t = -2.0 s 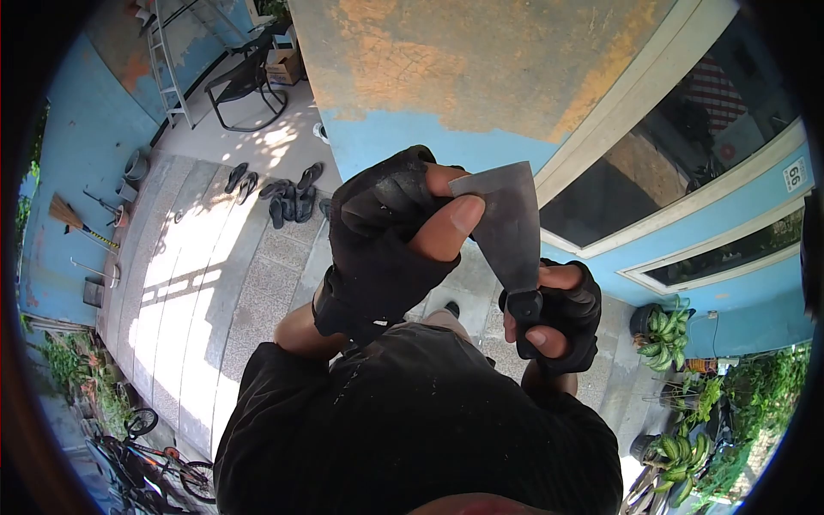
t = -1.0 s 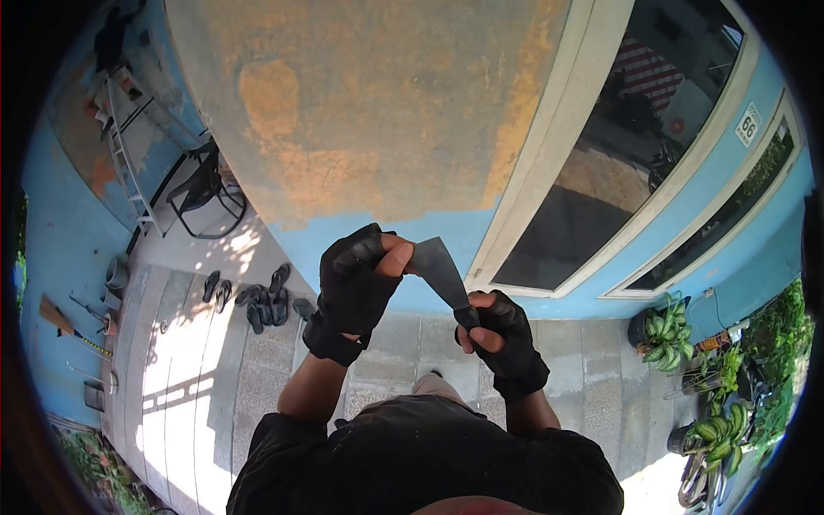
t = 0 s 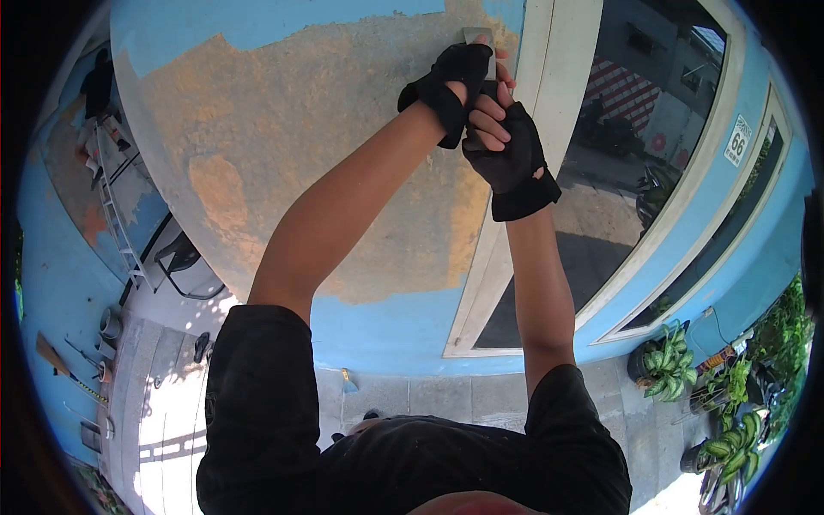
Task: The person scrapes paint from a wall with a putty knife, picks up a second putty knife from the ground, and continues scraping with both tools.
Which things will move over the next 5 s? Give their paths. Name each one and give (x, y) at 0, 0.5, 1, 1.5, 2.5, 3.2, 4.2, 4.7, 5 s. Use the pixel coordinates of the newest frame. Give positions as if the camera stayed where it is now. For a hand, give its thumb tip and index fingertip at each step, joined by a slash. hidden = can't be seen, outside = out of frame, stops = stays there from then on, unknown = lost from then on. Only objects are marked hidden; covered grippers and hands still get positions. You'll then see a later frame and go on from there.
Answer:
metal putty knife with black handle: (487, 71) (490, 38) (496, 42) (489, 41) (491, 56) (496, 52) (503, 59) (502, 65) (501, 66)
left hand: (487, 42)/(504, 61) (492, 24)/(502, 41) (497, 27)/(505, 45) (487, 25)/(496, 39) (491, 31)/(500, 46) (495, 34)/(504, 51) (500, 36)/(509, 50) (501, 38)/(507, 53) (503, 41)/(509, 58)
right hand: (509, 86)/(513, 89) (510, 57)/(510, 52) (511, 61)/(513, 59) (504, 56)/(506, 51) (507, 66)/(509, 60) (515, 69)/(516, 62) (521, 71)/(524, 67) (519, 80)/(522, 74) (520, 79)/(521, 75)

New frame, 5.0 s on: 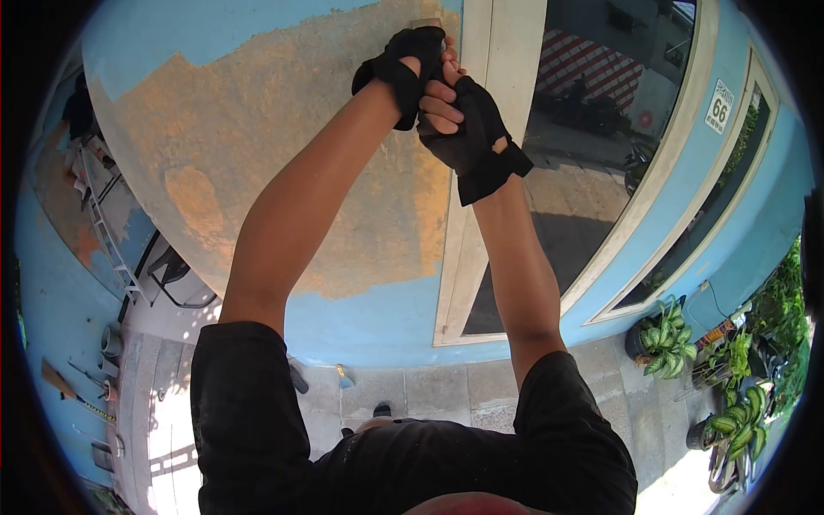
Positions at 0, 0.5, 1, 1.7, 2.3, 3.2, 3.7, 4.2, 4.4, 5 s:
metal putty knife with black handle: (438, 46) (436, 27) (431, 31) (431, 29) (476, 250) (378, 312) (267, 285) (187, 203) (182, 160) (205, 90)
left hand: (442, 22)/(451, 38) (434, 2)/(446, 26) (424, 12)/(429, 29) (431, 3)/(431, 22) (440, 269)/(439, 276) (372, 317)/(392, 315) (261, 274)/(288, 276) (182, 183)/(205, 200) (178, 136)/(201, 153) (211, 68)/(222, 88)
right hand: (453, 56)/(453, 52) (450, 37)/(450, 29) (442, 37)/(443, 33) (442, 36)/(439, 29) (491, 258)/(477, 250) (383, 330)/(376, 322) (275, 298)/(270, 307) (188, 227)/(189, 231) (182, 183)/(182, 195) (200, 114)/(201, 117)

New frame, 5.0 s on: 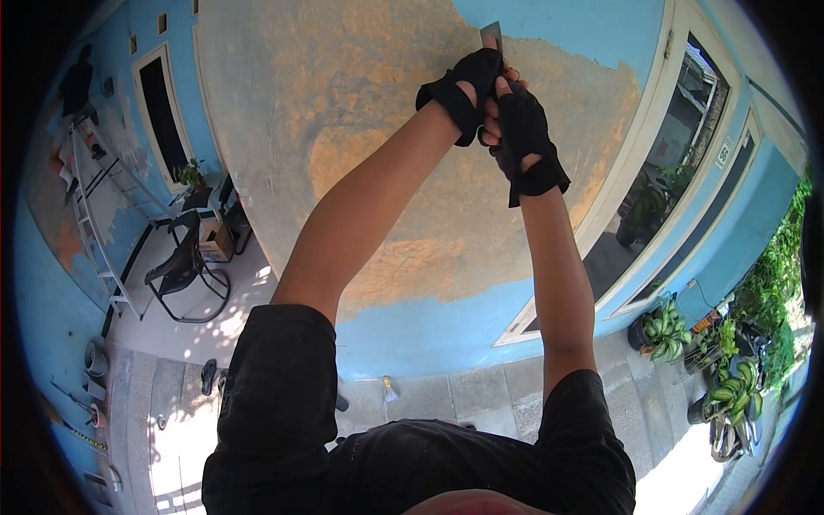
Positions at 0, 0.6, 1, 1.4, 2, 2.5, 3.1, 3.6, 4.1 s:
metal putty knife with black handle: (497, 58) (495, 56) (494, 41) (495, 31) (495, 24) (473, 139) (425, 300) (519, 235) (558, 83)
left hand: (489, 36)/(504, 66) (486, 36)/(502, 66) (485, 29)/(501, 56) (485, 14)/(503, 41) (490, 5)/(501, 29) (464, 120)/(474, 153) (419, 291)/(431, 313) (498, 228)/(495, 221) (557, 88)/(562, 76)
right hand: (500, 81)/(500, 85) (495, 80)/(491, 91) (493, 74)/(489, 88) (493, 57)/(492, 74) (495, 47)/(492, 64) (471, 169)/(466, 183) (430, 324)/(428, 336) (529, 252)/(516, 239) (557, 100)/(545, 83)

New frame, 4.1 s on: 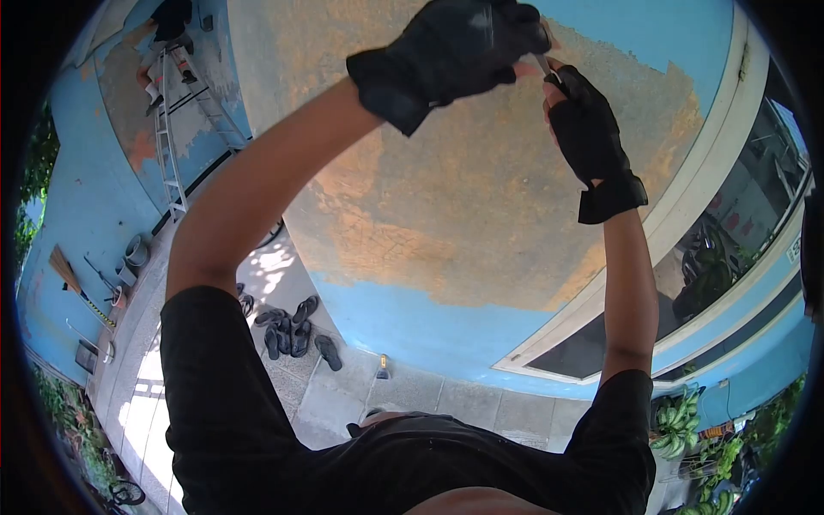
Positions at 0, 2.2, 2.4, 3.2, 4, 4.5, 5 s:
metal putty knife with black handle: (545, 67) hidden hidden (508, 37) (496, 16) (478, 8) (489, 19)

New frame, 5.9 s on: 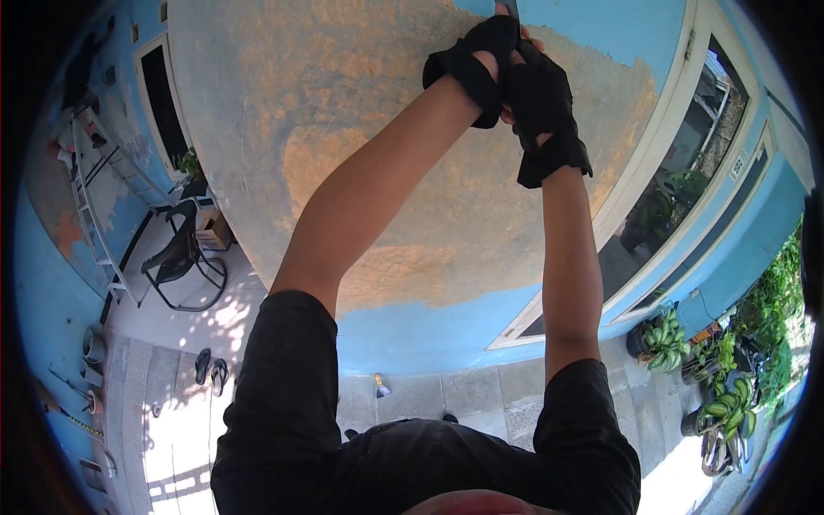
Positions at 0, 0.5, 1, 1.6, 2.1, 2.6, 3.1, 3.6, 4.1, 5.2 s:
metal putty knife with black handle: (515, 26) (516, 16) (505, 49) (515, 12) (522, 25) (537, 53) (537, 30) (539, 21) (519, 54) (524, 19)
left hand: (500, 7)/(523, 36) outside/(518, 17) (498, 27)/(509, 54) (506, 3)/(509, 30) (510, 6)/(529, 36) (522, 32)/(544, 59) (516, 7)/(544, 33) outside/(540, 16) (503, 35)/(524, 58) (523, 12)/(526, 24)
right hand: (512, 49)/(499, 49) (509, 34)/(499, 33) (492, 69)/(479, 65) (493, 32)/(483, 41) (512, 47)/(498, 45) (536, 75)/(526, 69) (539, 52)/(531, 44) (537, 40)/(528, 37) (514, 80)/(508, 72) (514, 41)/(506, 37)

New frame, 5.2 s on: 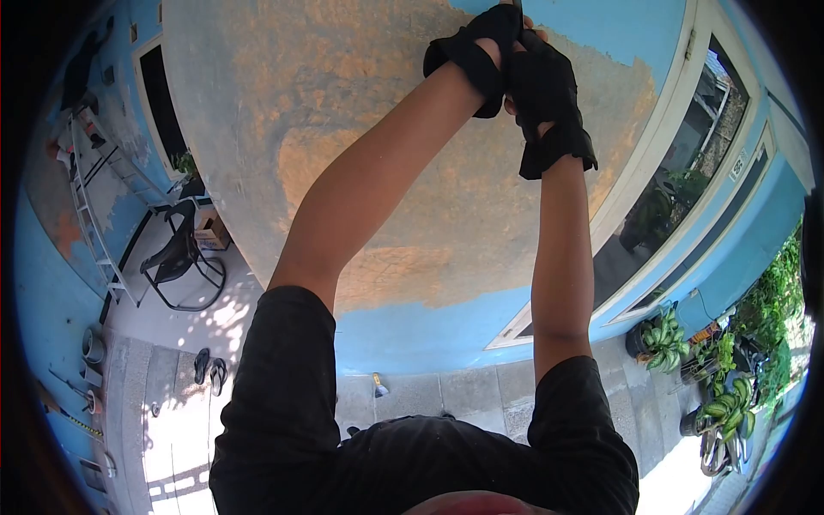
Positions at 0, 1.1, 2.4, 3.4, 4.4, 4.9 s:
metal putty knife with black handle: (520, 18) (544, 37) (564, 54) (564, 34) (518, 37) (253, 282)
left hand: (520, 10)/(522, 23) (525, 8)/(548, 41) (536, 32)/(567, 50) outside/(543, 10) (469, 209)/(480, 218) (356, 292)/(367, 292)
right hand: (510, 40)/(502, 36) (558, 69)/(539, 48) (586, 85)/(582, 95) (570, 41)/(562, 43) (560, 40)/(548, 57) (289, 302)/(277, 283)

